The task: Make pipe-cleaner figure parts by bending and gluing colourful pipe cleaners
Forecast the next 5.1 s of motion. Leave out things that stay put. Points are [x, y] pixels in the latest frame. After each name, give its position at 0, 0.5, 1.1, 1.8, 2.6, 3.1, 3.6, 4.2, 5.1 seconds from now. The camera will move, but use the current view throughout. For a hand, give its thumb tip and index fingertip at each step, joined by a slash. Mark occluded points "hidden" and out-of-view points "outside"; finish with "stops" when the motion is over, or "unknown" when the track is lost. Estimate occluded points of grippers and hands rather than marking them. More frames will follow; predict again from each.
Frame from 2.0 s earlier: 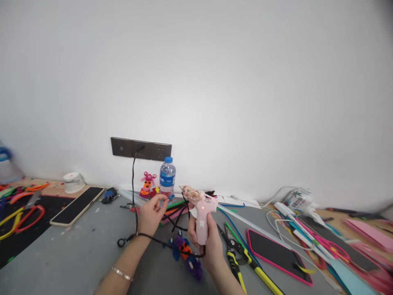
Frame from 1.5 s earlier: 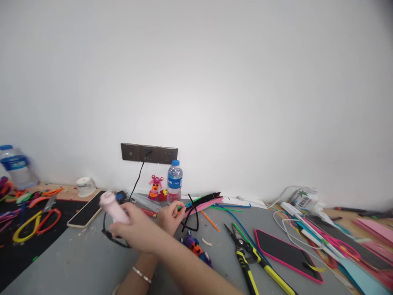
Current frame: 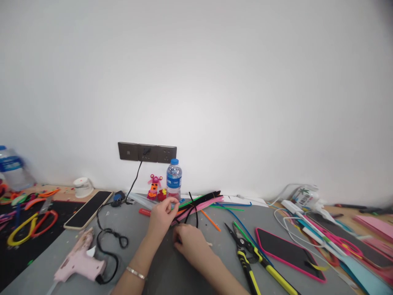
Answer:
small blue pipe-cleaner piece: [182, 206] [181, 206] [191, 212] [193, 215] [192, 216] [193, 215] [195, 218] [195, 221] [195, 222]
small blue pipe-cleaner piece: [189, 222] [197, 208] [204, 205] [195, 214] [195, 215] [196, 215] [197, 218] [197, 221] [198, 222]
left hand: [176, 204]/[177, 207] [179, 206]/[178, 209] [187, 212]/[185, 217] [189, 215]/[188, 219] [190, 216]/[188, 220] [190, 215]/[187, 220] [192, 218]/[189, 222] stops
right hand: [180, 244]/[173, 243] [196, 213]/[199, 215] [205, 203]/[205, 204] [197, 210]/[196, 214] [196, 211]/[195, 215] [201, 206]/[201, 211] [199, 212]/[200, 215] [199, 216]/[201, 220] [200, 219]/[201, 222]

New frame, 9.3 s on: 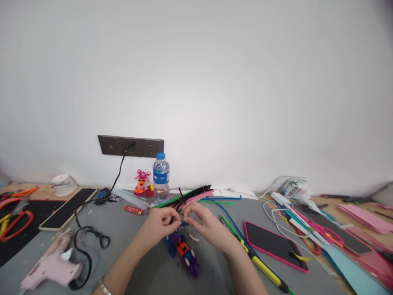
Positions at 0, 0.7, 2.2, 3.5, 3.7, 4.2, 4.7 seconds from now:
small blue pipe-cleaner piece: [182, 222] [182, 223] [182, 220] [180, 213] stops
small blue pipe-cleaner piece: [185, 223] [185, 223] [184, 220] [183, 212] stops
left hand: [179, 222]/[178, 225] [178, 221]/[177, 225] [179, 220]/[177, 224] [178, 212]/[176, 216] [178, 213]/[175, 216] [178, 215]/[176, 218] [179, 216]/[177, 221]
right hand: [185, 217]/[185, 222] [185, 214]/[186, 219] [185, 217]/[185, 221] [185, 213]/[187, 214] [185, 214]/[187, 215] stops

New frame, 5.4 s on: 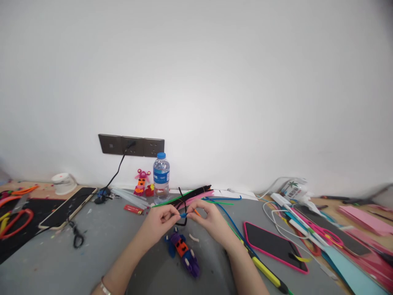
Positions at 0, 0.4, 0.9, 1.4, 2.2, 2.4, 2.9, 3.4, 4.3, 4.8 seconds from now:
purple and orange pipe-cleaner figure: [183, 250] [183, 250] [183, 250] [183, 250] [184, 253] [188, 260] [187, 240] [185, 224] [189, 205] [175, 191]
small blue pipe-cleaner piece: [182, 215] [191, 225] [194, 233] stops
small blue pipe-cleaner piece: [185, 215] [193, 224] [196, 231] stops
left hand: [179, 215]/[177, 221] [178, 215]/[178, 219] [175, 219]/[176, 224] [173, 225]/[173, 230] [171, 250]/[175, 238] [177, 251]/[181, 237] [176, 232]/[177, 228] [176, 217]/[178, 202] [183, 218]/[183, 225] [176, 205]/[175, 209]
right hand: [187, 213]/[189, 217] [194, 220]/[194, 223] [200, 230]/[199, 235] [199, 230]/[199, 234] [197, 207]/[205, 219] [197, 205]/[206, 217] [180, 224]/[181, 228] [182, 215]/[181, 215] [195, 197]/[191, 193] [215, 187]/[205, 189]

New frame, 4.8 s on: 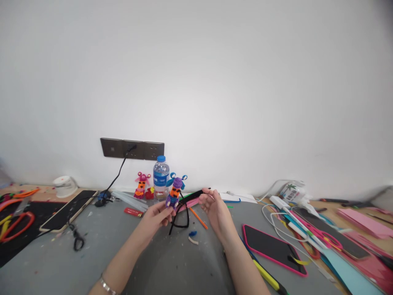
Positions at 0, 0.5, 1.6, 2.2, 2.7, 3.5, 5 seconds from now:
pink hot glue gun: hidden hidden hidden [88, 230] [88, 230] [88, 230] [173, 184]
purple and orange pipe-cleaner figure: [175, 193] [180, 197] [177, 205] [173, 212] [180, 214] [182, 205] hidden
left hand: [176, 207]/[175, 211] [180, 213]/[180, 219] [183, 223]/[182, 217] [185, 230]/[182, 219] [184, 234]/[186, 219] [187, 223]/[185, 216] unknown
right hand: [214, 189]/[204, 191] [204, 194]/[196, 195] [200, 230]/[199, 229] [201, 233]/[198, 230] [192, 210]/[191, 210] [141, 229]/[135, 231] [172, 201]/[176, 189]

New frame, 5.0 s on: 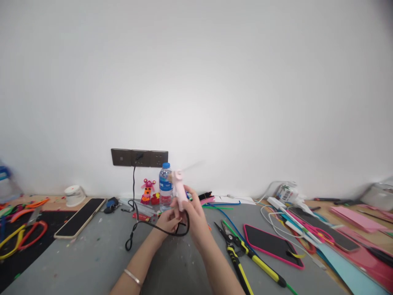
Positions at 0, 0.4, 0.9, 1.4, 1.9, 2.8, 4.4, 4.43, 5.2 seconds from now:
pink hot glue gun: [179, 188] [207, 208] [201, 214] [201, 215] [202, 215] [206, 213] [204, 214] [204, 214] [181, 206]
right hand: [181, 201]/[183, 191] [203, 217]/[197, 219] [199, 220]/[195, 227] [198, 221]/[192, 225] [199, 221]/[194, 227] [202, 218]/[195, 221] [200, 220]/[196, 227] [200, 220]/[196, 227] [183, 208]/[163, 223]

